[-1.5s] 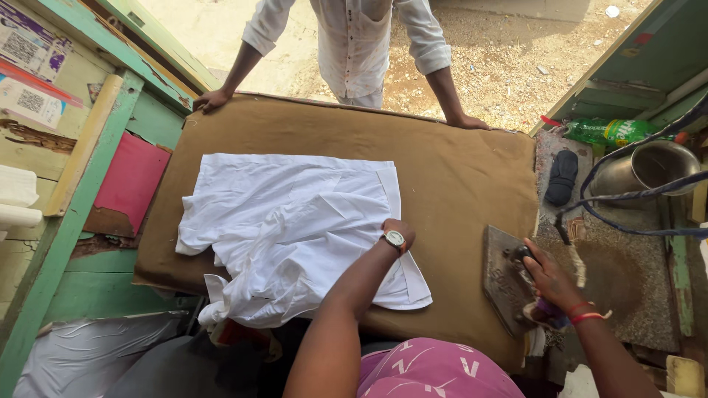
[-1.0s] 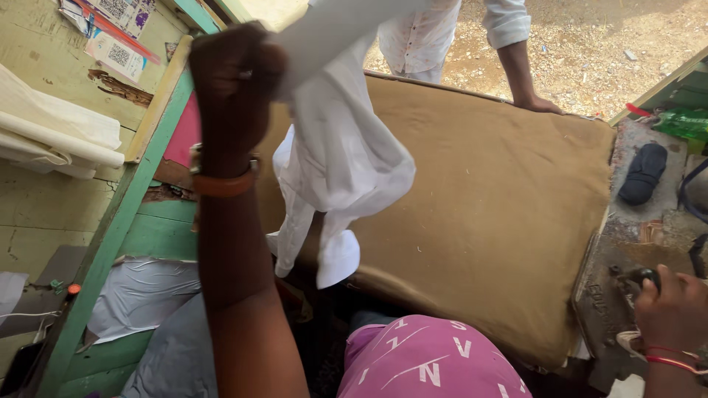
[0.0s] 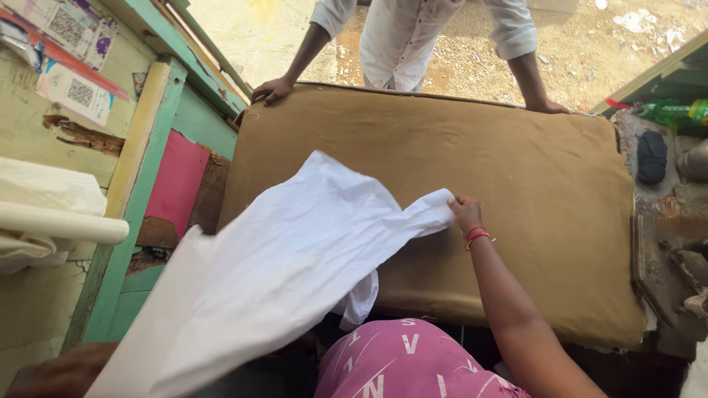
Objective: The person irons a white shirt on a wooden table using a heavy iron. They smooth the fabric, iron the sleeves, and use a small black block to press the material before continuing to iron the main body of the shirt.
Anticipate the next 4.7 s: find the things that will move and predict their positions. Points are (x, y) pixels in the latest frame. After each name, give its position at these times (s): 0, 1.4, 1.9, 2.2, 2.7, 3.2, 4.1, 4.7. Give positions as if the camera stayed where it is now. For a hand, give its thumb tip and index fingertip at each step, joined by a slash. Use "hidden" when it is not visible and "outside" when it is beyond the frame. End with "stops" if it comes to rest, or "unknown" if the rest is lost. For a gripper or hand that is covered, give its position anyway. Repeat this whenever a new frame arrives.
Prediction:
white long-sleeved shirt: (282, 260) (314, 190) (316, 189) (324, 203) (329, 201) (316, 191) (316, 174) (317, 172)
left hand: (163, 275)/(159, 296) (444, 264)/(445, 250) (572, 356)/(590, 328) (377, 291)/(374, 308) (344, 278)/(344, 290) (328, 241)/(332, 243) (346, 244)/(347, 242) (417, 310)/(436, 285)
right hand: (442, 196)/(440, 201) (459, 264)/(459, 255) (441, 261)/(437, 254) (443, 270)/(439, 262) (447, 275)/(441, 264) (450, 258)/(444, 244) (446, 255)/(439, 237) (454, 258)/(443, 236)

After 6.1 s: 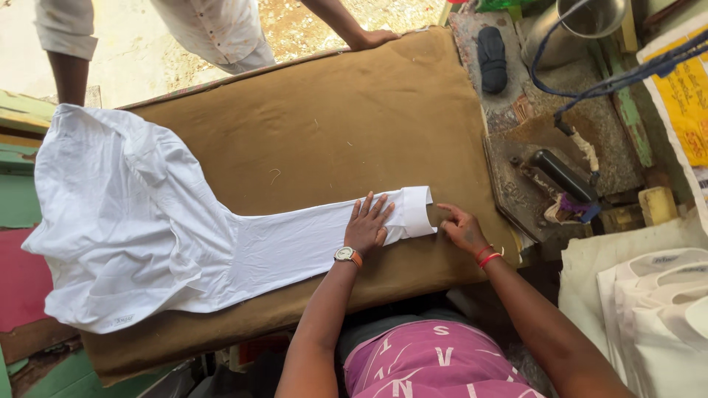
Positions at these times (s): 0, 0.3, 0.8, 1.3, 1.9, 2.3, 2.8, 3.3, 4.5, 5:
white long-sleeved shirt: (155, 227) (160, 222) (154, 223) (138, 227) (132, 231) (160, 216) (175, 213) (164, 219) (145, 261) (157, 269)
small black cloth block: (491, 60) (491, 60) (491, 60) (491, 60) (491, 60) (494, 49) outside outside (239, 298) (340, 256)
left hand: (382, 230)/(391, 205) (380, 225)/(385, 202) (392, 233)/(387, 203) (345, 232)/(333, 206) (280, 253)/(258, 235) (313, 263)/(288, 251) (313, 270)/(287, 252) (317, 268)/(292, 251) (232, 317)/(221, 306) (234, 321)/(219, 309)
right hand: (444, 228)/(436, 207) (436, 221)/(425, 217) (390, 227)/(390, 215) (384, 213)/(400, 182) (393, 210)/(408, 180) (482, 72)/(495, 49) outside outside (260, 293)/(237, 294) (369, 247)/(339, 253)

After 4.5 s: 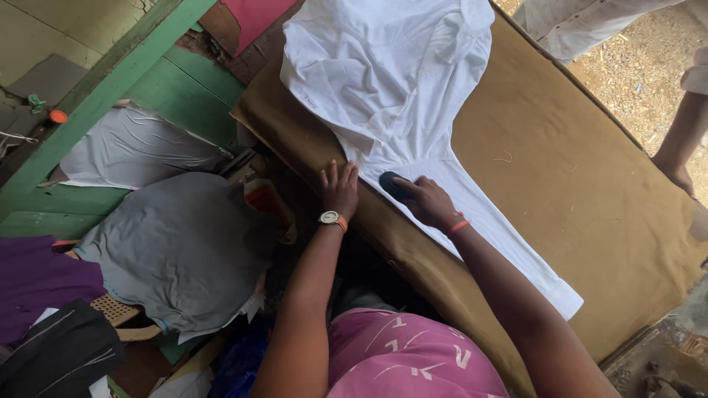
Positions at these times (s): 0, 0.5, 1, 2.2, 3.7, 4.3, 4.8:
white long-sleeved shirt: (393, 88) (390, 102) (395, 91) (416, 93) (403, 126) (385, 103) (381, 94)
heavy metal iron with black handle: (662, 370) (662, 370) (662, 370) (662, 370) outside (470, 245) (429, 205)
small black cloth block: (397, 186) (470, 257) (388, 193) (580, 323) (702, 293) stops
left hand: (355, 181)/(358, 167) (353, 185)/(358, 167) (394, 253)/(398, 219) (458, 248)/(467, 222) (484, 264)/(493, 238) (391, 224)/(390, 213) (361, 161)/(357, 160)
right hand: (405, 200)/(395, 181) (487, 278)/(465, 253) (398, 211)/(384, 191) (542, 329)/(568, 317) outside (472, 239)/(486, 245) (427, 201)/(442, 198)

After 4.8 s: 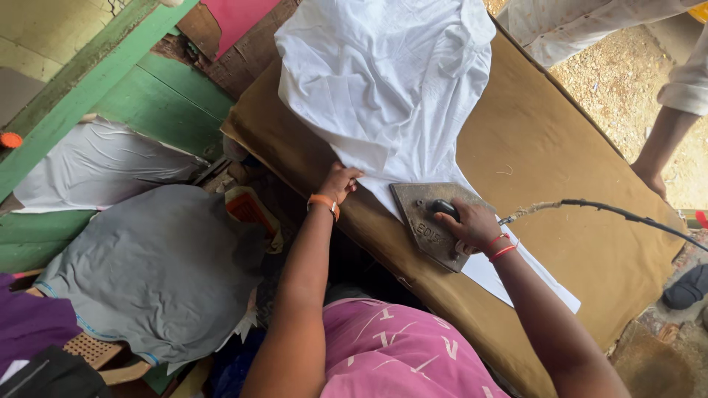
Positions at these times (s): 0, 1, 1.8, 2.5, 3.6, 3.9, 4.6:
white long-sleeved shirt: (387, 99) (392, 98) (382, 101) (382, 101) (382, 101) (357, 77) (378, 79)
heavy metal iron with black handle: (440, 221) (414, 208) (411, 217) (472, 268) (451, 222) (450, 212) (466, 266)
left hand: (364, 169)/(359, 168) (337, 155)/(345, 157) (356, 360)/(350, 353) (310, 209)/(311, 204) (432, 148)/(441, 139) (445, 223)/(443, 202) (450, 268)/(456, 251)
right hand: (437, 216)/(452, 212) (405, 201)/(419, 192) (400, 196)/(389, 174) (464, 262)/(473, 241) (482, 245)/(485, 247) (529, 320)/(540, 318) (504, 312)/(504, 320)

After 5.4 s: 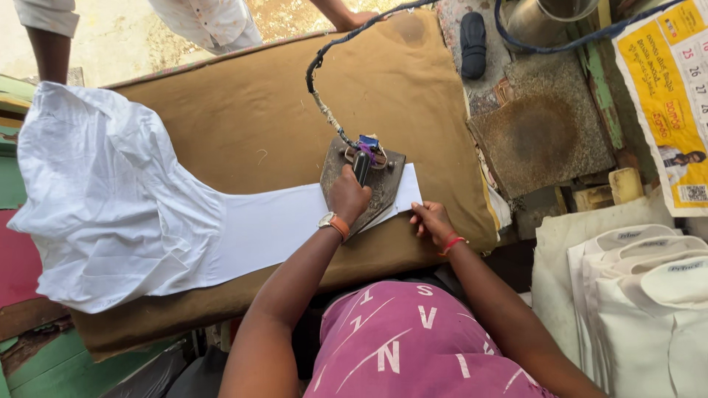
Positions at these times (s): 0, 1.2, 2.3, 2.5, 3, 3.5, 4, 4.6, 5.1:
white long-sleeved shirt: (127, 205) (99, 212) (134, 193) (132, 193) (122, 204) (120, 197) (124, 201) stops
heavy metal iron with black handle: (362, 179) (389, 184) (382, 195) (365, 205) (282, 236) (281, 217) (275, 224) (273, 235) (281, 238)
left hand: (365, 188)/(352, 177) (297, 271)/(292, 266) (276, 219)/(278, 221) (318, 272)/(319, 279) (232, 214)/(231, 225) (230, 209)/(234, 221) (253, 252)/(263, 257) (317, 358)/(316, 359) (301, 305)/(303, 314)
right hand: (413, 204)/(415, 214) (385, 197)/(389, 176) (378, 191)/(390, 178) (362, 205)/(371, 194) (283, 243)/(292, 227) (285, 218)/(296, 203) (277, 223)/(286, 207) (264, 224)/(252, 201) (270, 216)/(254, 201)

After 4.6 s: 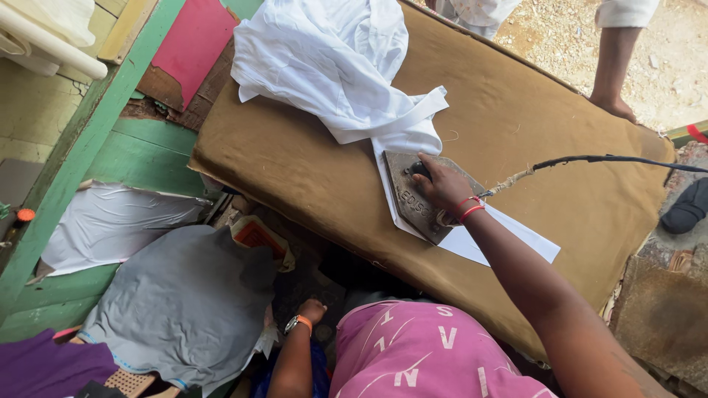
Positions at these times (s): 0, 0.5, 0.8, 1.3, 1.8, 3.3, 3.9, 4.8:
white long-sleeved shirt: (332, 72) (332, 72) (332, 72) (342, 74) (370, 65) (133, 183) (298, 153) (318, 159)
heavy metal iron with black handle: (426, 193) (436, 203) (500, 237) (605, 294) (638, 303) hidden (661, 308) (661, 308)
left hand: (332, 304)/(327, 304) (360, 257)/(354, 264) (326, 170)/(324, 173) (368, 131)/(361, 131) (374, 6)/outside outside (459, 227)/(476, 209) (420, 205)/(424, 188)
right hand: (416, 178)/(421, 154) (430, 177)/(428, 156) (507, 219)/(511, 198) (634, 286)/(639, 270) (672, 282)/(697, 284) (453, 196)/(444, 199) (536, 276)/(517, 262) (446, 202)/(440, 190)

